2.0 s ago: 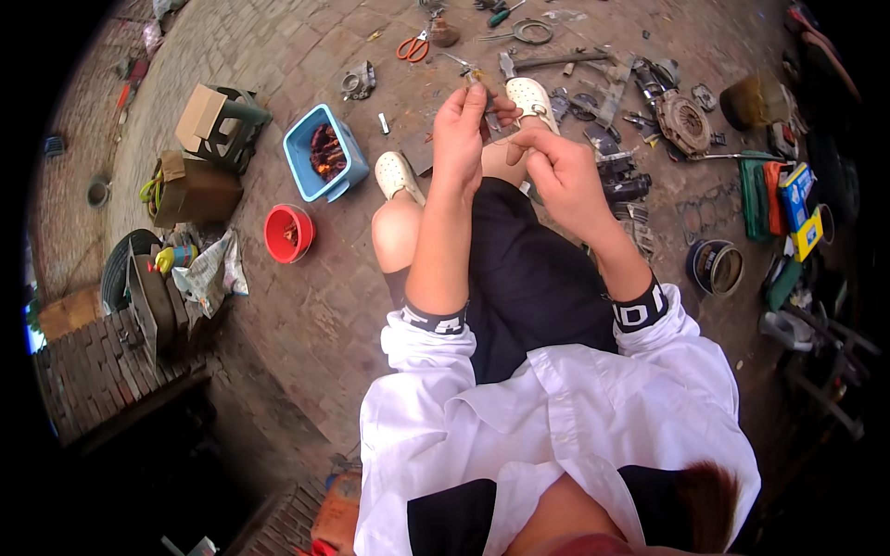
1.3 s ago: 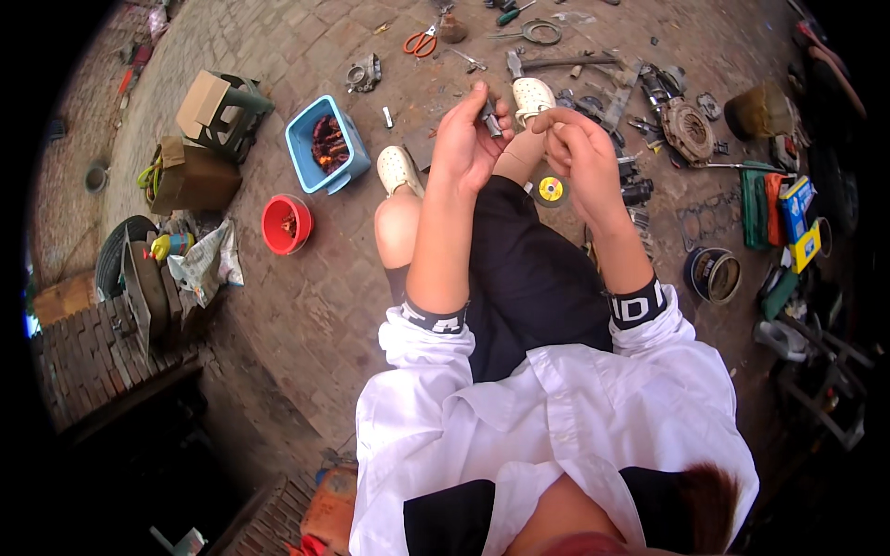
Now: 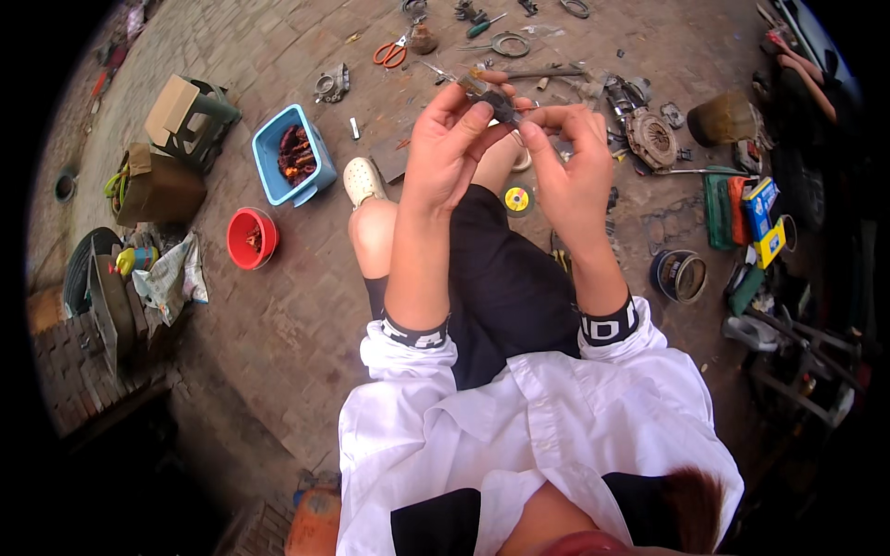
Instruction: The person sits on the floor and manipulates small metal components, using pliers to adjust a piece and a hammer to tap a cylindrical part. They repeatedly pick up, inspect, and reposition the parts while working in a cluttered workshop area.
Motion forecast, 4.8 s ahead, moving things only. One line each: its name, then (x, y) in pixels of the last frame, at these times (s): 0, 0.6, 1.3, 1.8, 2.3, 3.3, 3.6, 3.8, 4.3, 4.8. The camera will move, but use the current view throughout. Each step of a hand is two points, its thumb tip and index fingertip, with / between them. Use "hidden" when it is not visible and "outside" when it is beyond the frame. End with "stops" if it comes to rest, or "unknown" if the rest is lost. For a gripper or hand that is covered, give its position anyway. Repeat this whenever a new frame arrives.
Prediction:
small cylindrical metal shaft: (491, 100) (384, 85) (297, 146) (307, 145) (323, 159) (354, 154) (378, 126) (409, 111) (484, 93) (503, 94)
thin copper wire: hidden (385, 111) (310, 156) (329, 149) (348, 165) (396, 148) (441, 136) (461, 130) (483, 100) (504, 73)
left hand: (483, 103)/(496, 74) (363, 86)/(370, 80) (275, 153)/(283, 148) (288, 149)/(298, 142) (303, 160)/(313, 151) (352, 154)/(353, 140) (381, 130)/(368, 100) (409, 120)/(384, 74) (490, 120)/(475, 72) (504, 121)/(500, 79)
right hand: (523, 129)/(531, 126) (521, 136)/(509, 141) (450, 111)/(440, 117) (439, 113)/(420, 125) (468, 59)/(463, 60) (427, 68)/(429, 78) (426, 106)/(426, 132) (468, 115)/(460, 111) (490, 99)/(494, 73) (524, 73)/(519, 69)

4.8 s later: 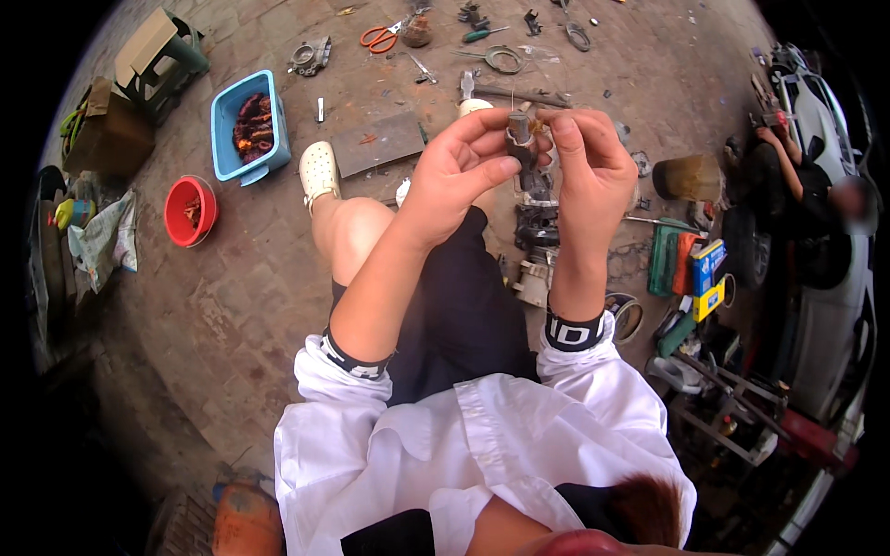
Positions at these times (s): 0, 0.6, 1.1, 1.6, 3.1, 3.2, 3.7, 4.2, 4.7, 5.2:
small cylindrical metal shaft: (521, 133) (507, 136) (523, 132) (521, 129) (528, 146) (526, 148) (539, 147) (523, 134) (522, 137) (531, 142)
thin copper wire: (530, 111) (522, 104) (539, 104) (541, 105) (556, 134) (563, 132) (562, 137) (529, 157) (526, 166) (555, 135)
left hand: (514, 163)/(519, 114) (491, 132)/(517, 115) (512, 135)/(530, 102) (513, 141)/(525, 102) (516, 145)/(537, 124) (518, 147)/(536, 123) (530, 157)/(539, 136) (522, 151)/(521, 122) (522, 154)/(521, 125) (534, 167)/(532, 127)
right hand: (554, 120)/(547, 113) (540, 124)/(543, 124) (552, 116)/(558, 108) (540, 136)/(546, 135) (570, 152)/(568, 143) (569, 149)/(568, 147) (579, 137)/(576, 151) (538, 161)/(543, 172) (528, 169)/(539, 177) (562, 136)/(571, 146)

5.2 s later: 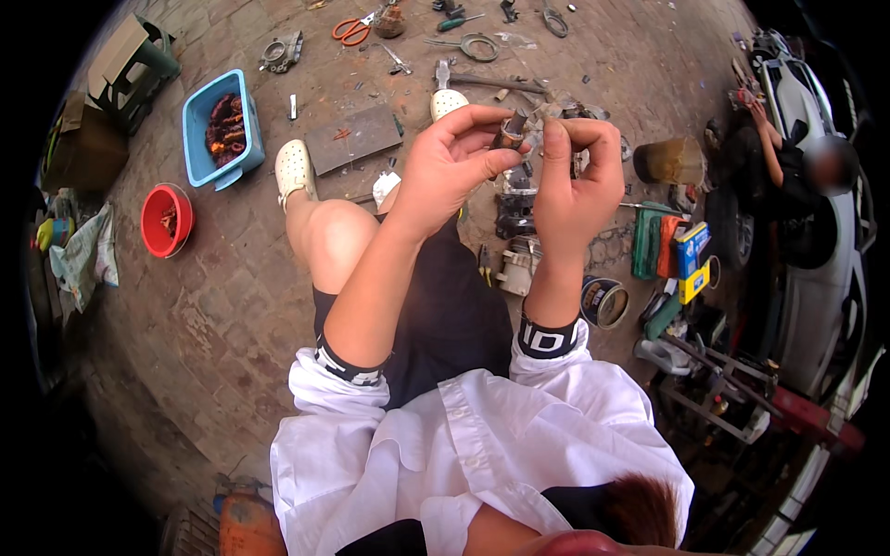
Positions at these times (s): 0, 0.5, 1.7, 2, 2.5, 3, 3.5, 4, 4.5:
small cylindrical metal shaft: (512, 132) (524, 137) (494, 135) (501, 146) (501, 148) (501, 149) (498, 136) (485, 132) (504, 134)
thin copper wire: (537, 124) (546, 119) (527, 138) (523, 142) (530, 144) (529, 139) (528, 134) hidden hidden
left hand: (515, 158)/(512, 116) (520, 168)/(523, 124) (491, 134)/(493, 124) (492, 128)/(502, 132) (487, 125)/(503, 131) (500, 137)/(510, 134) (493, 125)/(507, 116) (480, 116)/(491, 116) (490, 126)/(501, 118)
right hand: (545, 125)/(554, 136) (556, 122)/(564, 129) (509, 163)/(515, 147) (537, 146)/(529, 142) (564, 138)/(534, 138) (569, 145)/(559, 185) (582, 137)/(554, 152) (495, 173)/(499, 163) (518, 169)/(517, 166)

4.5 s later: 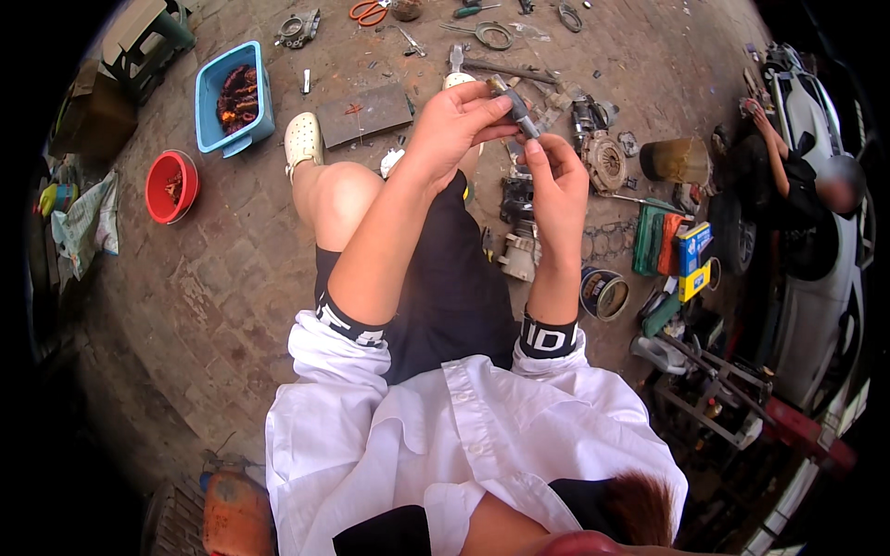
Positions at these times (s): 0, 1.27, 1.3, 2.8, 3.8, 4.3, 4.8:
small cylindrical metal shaft: (516, 108) (476, 57) (476, 59) (527, 151) (529, 167) (531, 167) (518, 211)
pliers with green and yellow handles: (487, 243) (487, 243) (487, 243) (549, 253) (549, 246) (540, 246) (549, 284)
thin copper wire: hidden (495, 134) (493, 133) (542, 182) (527, 180) (529, 182) (525, 224)
left hand: (503, 99)/(513, 93) (478, 72)/(474, 44) (481, 71)/(477, 44) (529, 166)/(526, 145) (526, 179)/(527, 161) (525, 178)/(528, 162) (523, 209)/(517, 203)
right hand: (528, 142)/(527, 140) (629, 179)/(624, 173) (618, 190)/(614, 185) (544, 287)/(534, 267) (550, 282)/(535, 273) (534, 270)/(526, 265) (550, 316)/(534, 317)

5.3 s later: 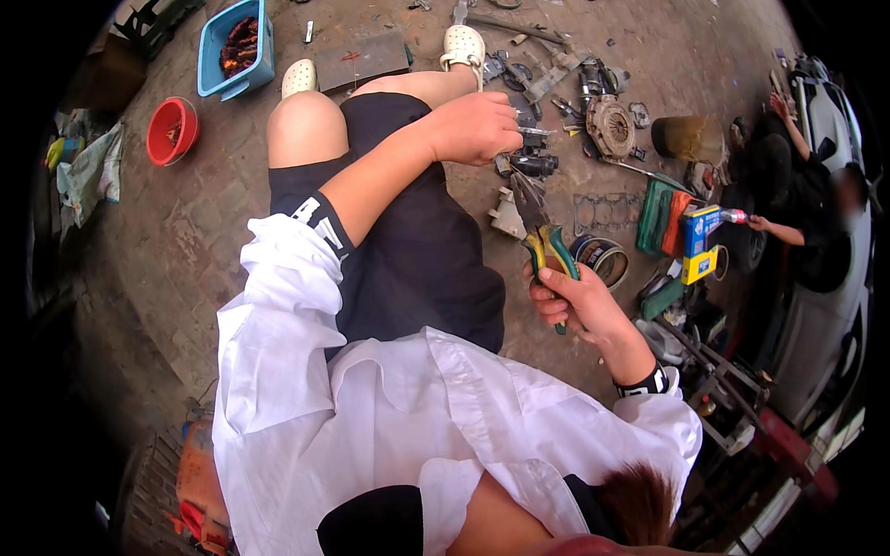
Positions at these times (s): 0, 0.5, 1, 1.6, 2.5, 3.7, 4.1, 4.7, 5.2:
small cylindrical metal shaft: (501, 158) (456, 77) outside outside outside (484, 103) (484, 103) (484, 102) (477, 88)
pliers with green and yellow handles: (541, 236) (596, 326) (677, 421) (628, 324) (554, 260) (525, 191) (527, 189) (527, 194) (556, 227)
thin copper wire: (510, 171) (559, 218) (604, 242) (644, 266) hidden (499, 122) (500, 122) (497, 127) (511, 136)
left hand: (492, 146)/(500, 141) (454, 70)/(462, 66) outside outside (429, 1)/outside (490, 88)/(492, 83) (489, 89)/(490, 83) (476, 98)/(481, 86) (462, 82)/(472, 74)
right hand: (543, 273)/(528, 277) (587, 360)/(569, 356) (658, 422)/(656, 413) (604, 339)/(599, 329) (549, 281)/(539, 266) (522, 227)/(524, 199) (524, 226)/(526, 200) (526, 229)/(522, 212) (553, 260)/(547, 254)

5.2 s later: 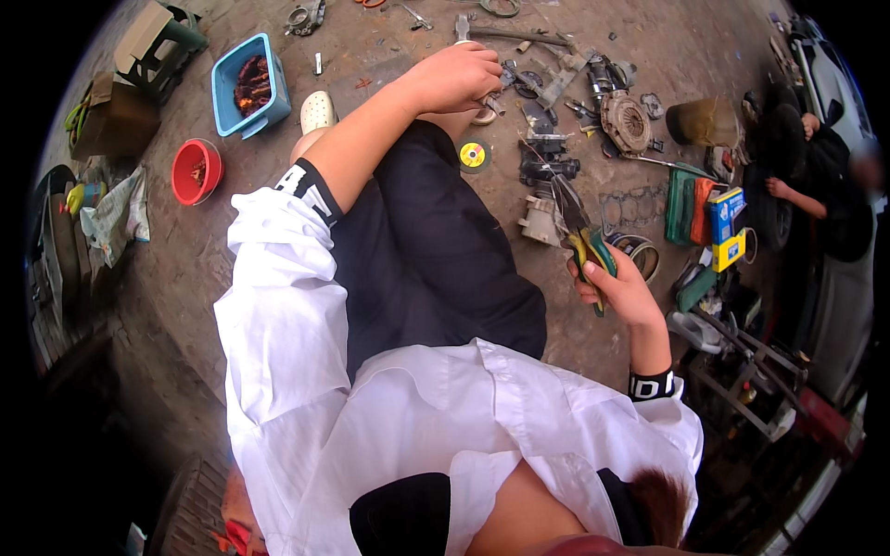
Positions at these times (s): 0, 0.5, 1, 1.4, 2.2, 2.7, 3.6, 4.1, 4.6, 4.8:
small cylindrical metal shaft: (491, 103) (382, 41) (327, 74) (311, 38) outside outside (398, 12) (448, 30) outside outside
pliers with green and yellow handles: (581, 234) (653, 305) (672, 345) (700, 391) (609, 343) (549, 336) hidden hidden hidden hidden
thin copper wire: (530, 147) (542, 173) (570, 243) (671, 298) (454, 82) (305, 7) (373, 68) (514, 66) outside outside
left hand: (476, 99)/(484, 90) (378, 49)/(383, 37) (333, 80)/(334, 67) (318, 45)/(310, 36) outside outside (419, 22)/(395, 20) (429, 31)/(427, 30) outside outside
right hand: (584, 264)/(577, 259) (658, 332)/(649, 320) (668, 352)/(664, 343) (700, 384)/(696, 381) (607, 344)/(604, 336) (547, 339)/(549, 334) (509, 180)/(522, 186) (576, 90)/(557, 87) outside outside

